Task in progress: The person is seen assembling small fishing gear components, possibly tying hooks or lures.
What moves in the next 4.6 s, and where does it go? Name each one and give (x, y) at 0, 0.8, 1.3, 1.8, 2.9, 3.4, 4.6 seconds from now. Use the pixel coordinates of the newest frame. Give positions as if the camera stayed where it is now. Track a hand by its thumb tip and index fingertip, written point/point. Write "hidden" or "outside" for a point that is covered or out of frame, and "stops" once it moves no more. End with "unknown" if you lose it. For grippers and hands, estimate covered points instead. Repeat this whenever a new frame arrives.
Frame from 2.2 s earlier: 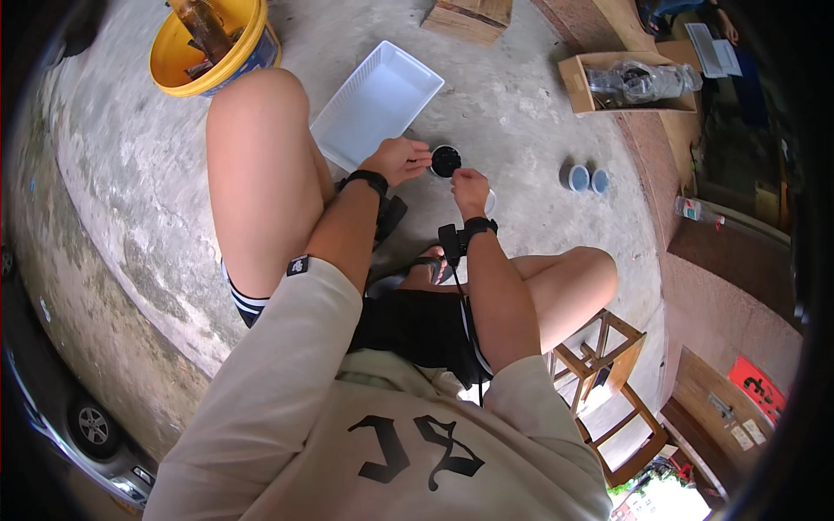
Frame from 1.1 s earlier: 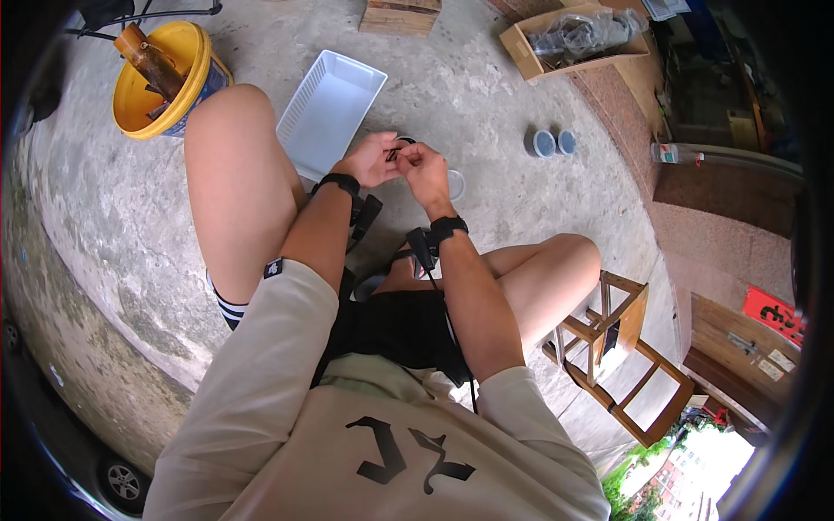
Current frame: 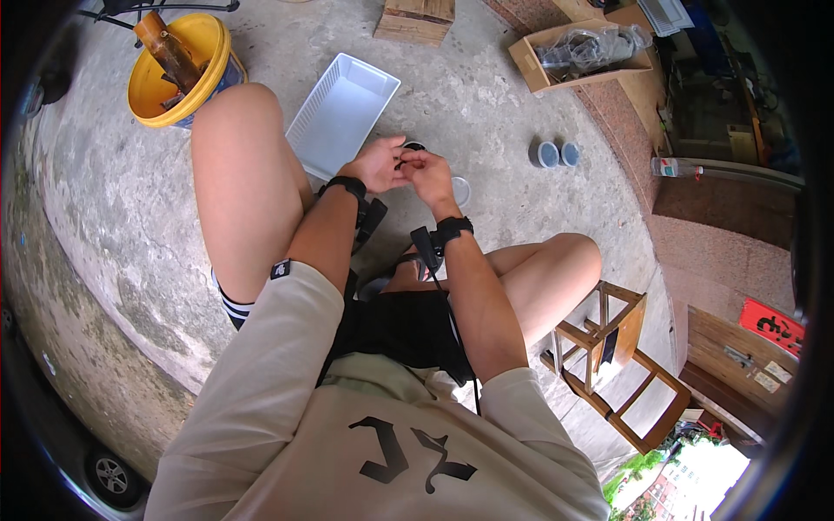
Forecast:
left hand: (404, 137)/(420, 155) (405, 168)/(407, 171) (401, 170)/(402, 174) (399, 172)/(401, 176) (404, 170)/(403, 176) (405, 175)/(404, 179) (405, 175)/(402, 183)
right hand: (404, 167)/(401, 157) (415, 167)/(409, 174) (410, 169)/(404, 174) stops

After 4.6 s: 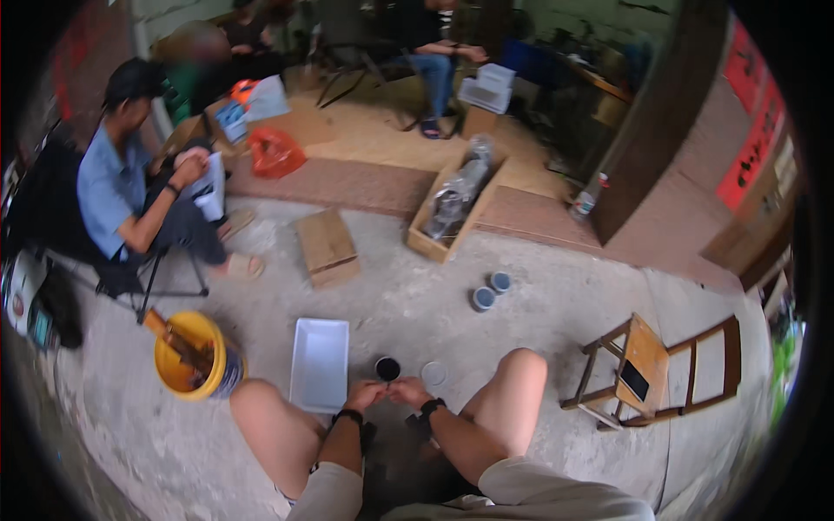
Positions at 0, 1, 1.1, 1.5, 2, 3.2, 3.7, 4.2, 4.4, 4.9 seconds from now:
small black ring piece: hidden hidden hidden hidden hidden (375, 286) (364, 282) (368, 279) (366, 278) (358, 278)
left hand: (386, 385)/(387, 390) (383, 366)/(383, 373) (384, 367)/(383, 374) (385, 369)/(383, 371) (387, 371)/(386, 377) (366, 280)/(370, 285) (351, 277)/(359, 282) (354, 274)/(367, 278) (350, 274)/(365, 279) (339, 271)/(355, 274)
right hand: (390, 384)/(388, 386) (391, 369)/(386, 374) (390, 369)/(386, 374) (392, 368)/(387, 373) (392, 373)/(385, 376) (389, 297)/(385, 299) (383, 297)/(379, 295) (392, 295)/(390, 290) (394, 292)/(394, 289) (384, 296)/(381, 289)

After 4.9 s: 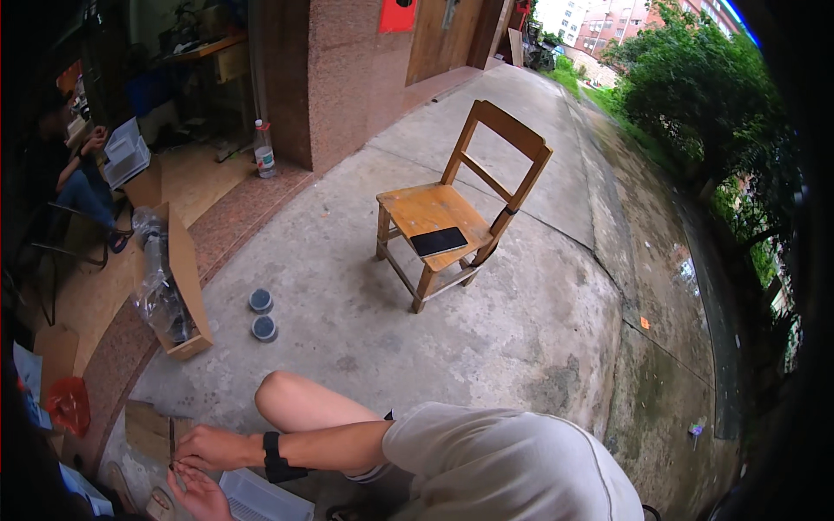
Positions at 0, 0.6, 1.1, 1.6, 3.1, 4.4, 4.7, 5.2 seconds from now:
small black ring piece: (172, 466) (177, 468) (182, 486) (207, 482) (243, 515) (241, 499) stops
left hand: (166, 468)/(172, 457) (171, 473)/(177, 464) (174, 492)/(181, 482) (193, 506)/(197, 497) outside (236, 503)/(247, 501) (233, 505)/(242, 500) (240, 504)/(248, 503)
right hand: (189, 465)/(183, 462) (195, 469)/(189, 465) (202, 476)/(205, 471) (210, 476)/(200, 470) (248, 514)/(239, 510) (250, 506)/(237, 496) (247, 500)/(236, 501) (251, 499)/(236, 499)

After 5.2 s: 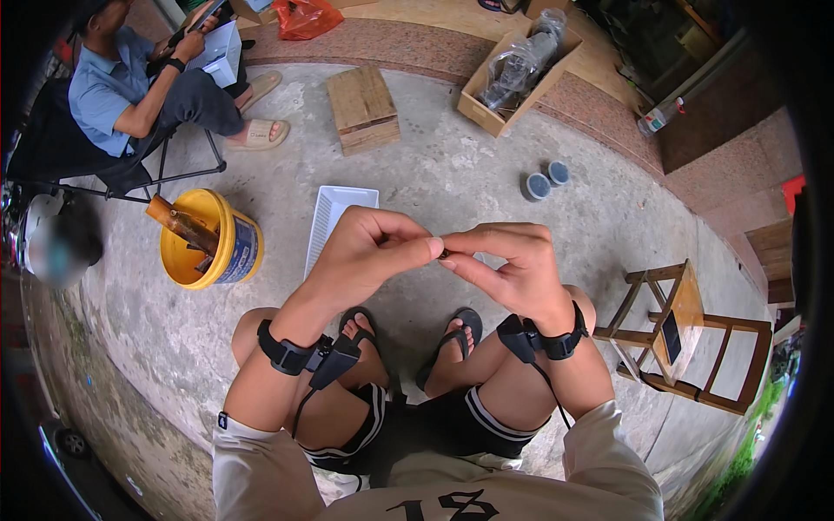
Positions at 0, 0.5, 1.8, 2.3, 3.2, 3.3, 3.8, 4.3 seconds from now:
small black ring piece: (444, 253) (449, 234) (433, 246) (421, 247) (401, 250) (411, 245) (430, 249) (427, 246)
left hand: (434, 247)/(431, 255) (439, 233)/(440, 236) (428, 247)/(433, 254) (425, 258)/(425, 260) (402, 198)/(434, 224) (399, 191)/(433, 212) (405, 195)/(445, 211) (403, 196)/(445, 208)
right hand: (452, 261)/(446, 242) (455, 244)/(451, 227) (436, 258)/(444, 244) (430, 270)/(446, 258) (448, 234)/(451, 226) (445, 246)/(448, 237) (434, 263)/(442, 247) (440, 257)/(444, 247)

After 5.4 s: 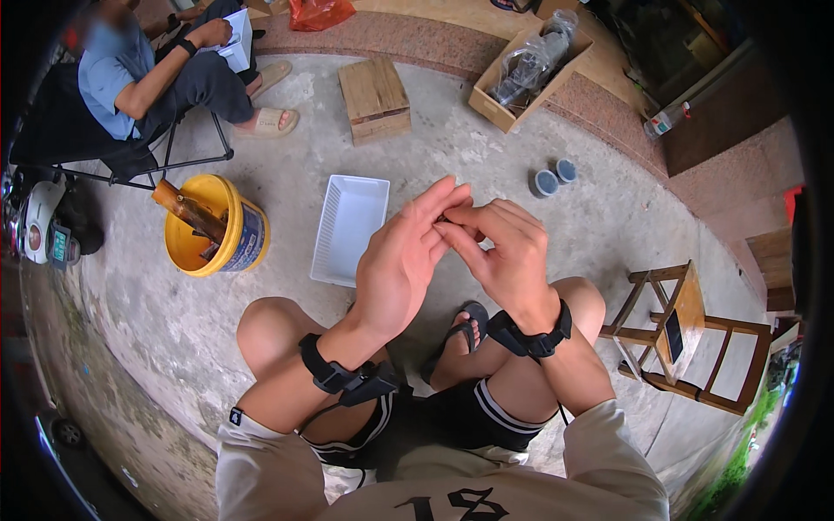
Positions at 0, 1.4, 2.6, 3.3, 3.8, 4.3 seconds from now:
small black ring piece: (442, 219) hidden (457, 230) stops
left hand: (405, 203)/(451, 181) (450, 238)/(457, 240) (450, 231)/(458, 231) (446, 225)/(458, 230) (453, 226)/(459, 230) (455, 222)/(458, 224)
right hand: (447, 232)/(456, 217) (465, 252)/(475, 237) (465, 241)/(461, 225) (469, 241)/(464, 221) (471, 243)/(466, 220) (479, 226)/(459, 217)

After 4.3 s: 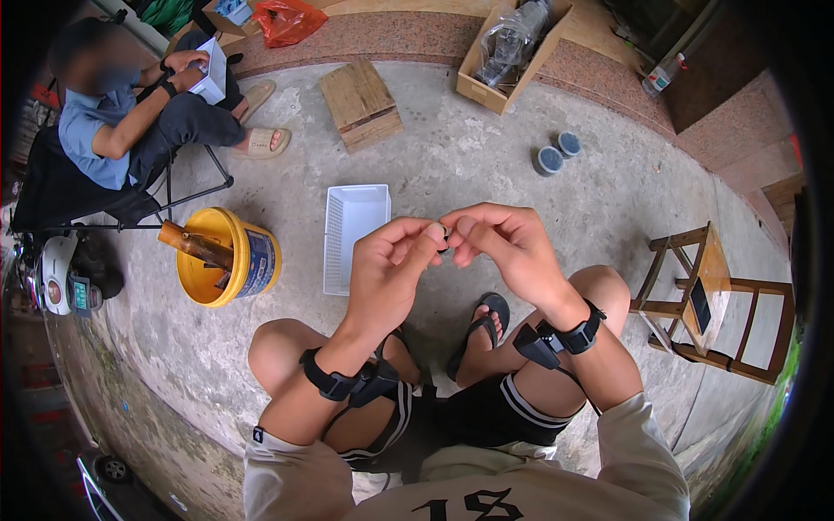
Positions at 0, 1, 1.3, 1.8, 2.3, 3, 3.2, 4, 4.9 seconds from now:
left hand: (439, 231)/(446, 231) (433, 233)/(449, 238) (438, 235)/(452, 238) (436, 245)/(447, 247) (434, 314)/(442, 321) (405, 318)/(413, 321) (403, 312)/(411, 315) (411, 290)/(417, 291) (433, 243)/(434, 247)
right hand: (468, 230)/(446, 223) (462, 231)/(449, 223) (463, 232)/(451, 228) (458, 260)/(447, 234) (475, 282)/(473, 277) (451, 237)/(453, 235) (441, 240)/(444, 234) (420, 247)/(427, 216) (439, 246)/(435, 221)

